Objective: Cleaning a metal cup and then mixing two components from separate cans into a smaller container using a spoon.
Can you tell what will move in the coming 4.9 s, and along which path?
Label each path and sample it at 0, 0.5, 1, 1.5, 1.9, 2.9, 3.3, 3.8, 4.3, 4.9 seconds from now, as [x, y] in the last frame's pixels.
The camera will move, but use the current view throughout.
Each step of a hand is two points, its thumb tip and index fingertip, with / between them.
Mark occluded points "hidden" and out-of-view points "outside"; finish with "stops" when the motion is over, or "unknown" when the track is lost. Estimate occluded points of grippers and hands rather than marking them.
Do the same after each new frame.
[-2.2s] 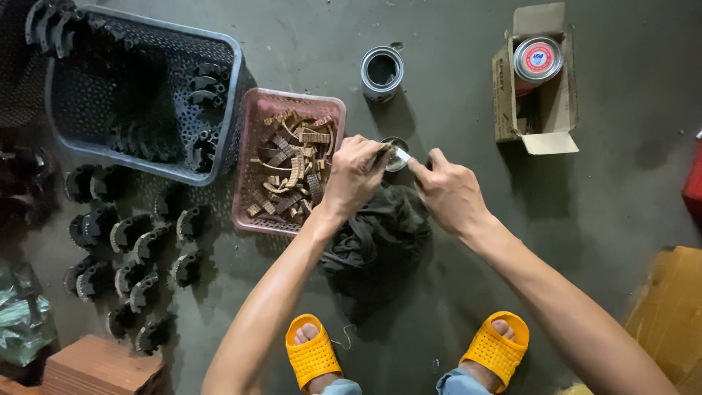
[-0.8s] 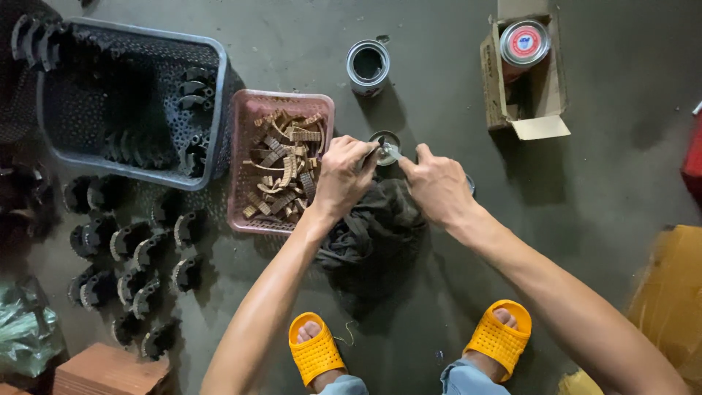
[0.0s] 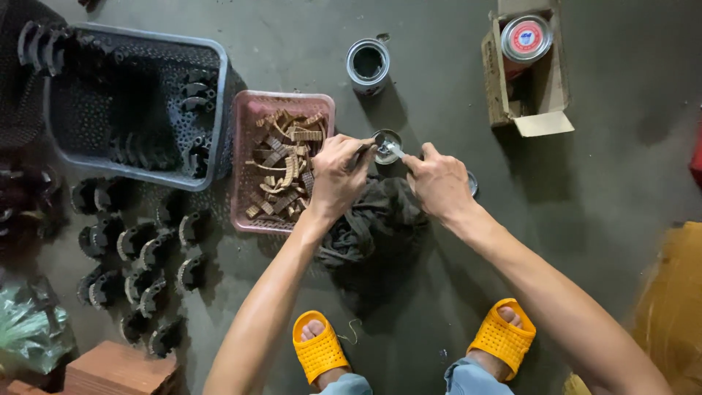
metal spoon: [364, 149] [362, 142] [383, 140] [430, 135] [494, 100] [445, 161] [454, 125] [462, 62] [395, 97] [370, 124]
flat metal mixing stick: [399, 154] [400, 159] [416, 167] [416, 167] [416, 167] [416, 167] [416, 167] [416, 167] [416, 167] [399, 149]
open tin can: [369, 66] [369, 66] [369, 66] [373, 68] [376, 82] [414, 187] [412, 168] [367, 75] [361, 70] [361, 70]
left hand: [373, 152]/[371, 141] [368, 145]/[368, 135] [379, 148]/[380, 132] [374, 107]/[350, 42] [385, 110]/[364, 50] [395, 220]/[424, 155] [399, 199]/[414, 133] [368, 102]/[352, 51] [401, 113]/[395, 105] [381, 125]/[376, 121]
right hand: [407, 175]/[403, 161] [411, 174]/[401, 153] [401, 150]/[390, 132] [450, 135]/[443, 131] [528, 91]/[513, 96] [443, 163]/[443, 164] [462, 106]/[456, 118] [503, 23]/[488, 39] [402, 100]/[404, 84] [417, 168]/[402, 146]

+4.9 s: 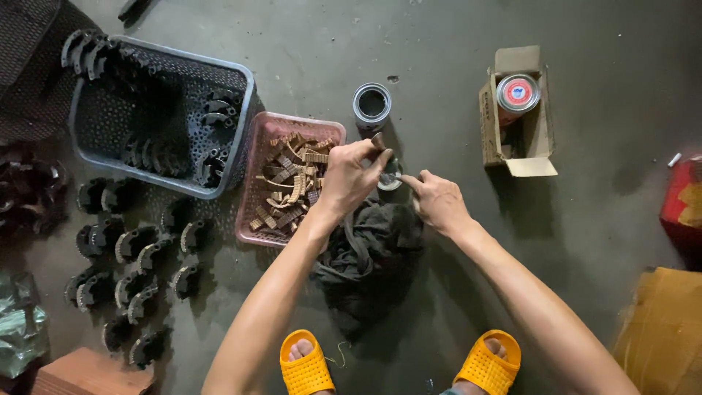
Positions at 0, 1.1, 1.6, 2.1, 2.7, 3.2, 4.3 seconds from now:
metal spoon: [380, 151] [386, 171] [384, 173] [374, 166] [372, 162] [379, 160] [379, 155]
left hand: [390, 153]/[385, 150] [393, 172]/[386, 170] [390, 173]/[386, 169] [383, 165]/[376, 163] [383, 161]/[376, 163] [389, 160]/[383, 163] [389, 158]/[385, 160]

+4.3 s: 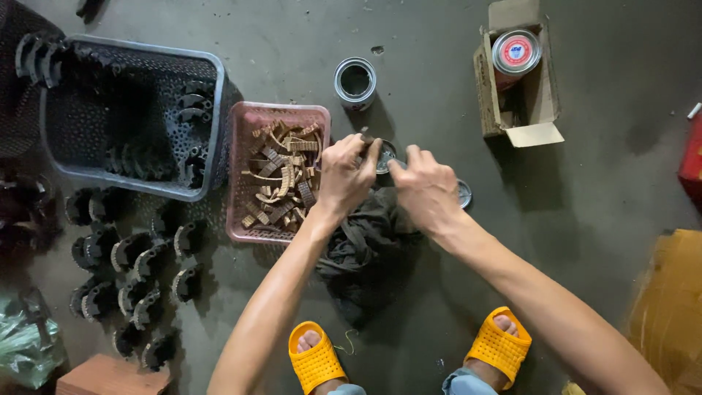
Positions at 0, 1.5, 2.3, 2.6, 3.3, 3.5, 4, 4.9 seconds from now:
metal spoon: [365, 140] [362, 129] [342, 132] [342, 133] [341, 130] [345, 128] [358, 119] [341, 134]
left hand: [376, 143]/[372, 146] [374, 130]/[365, 144] [357, 133]/[350, 140] [356, 135]/[349, 139] [356, 133]/[345, 145] [359, 130]/[349, 142] [370, 126]/[359, 138] [354, 133]/[348, 135]
right hand: [405, 176]/[398, 169] [400, 171]/[398, 167] [406, 177]/[396, 161] [408, 182]/[399, 171] [414, 176]/[413, 168] [415, 181]/[411, 170] [407, 172]/[400, 165] [415, 181]/[408, 169]

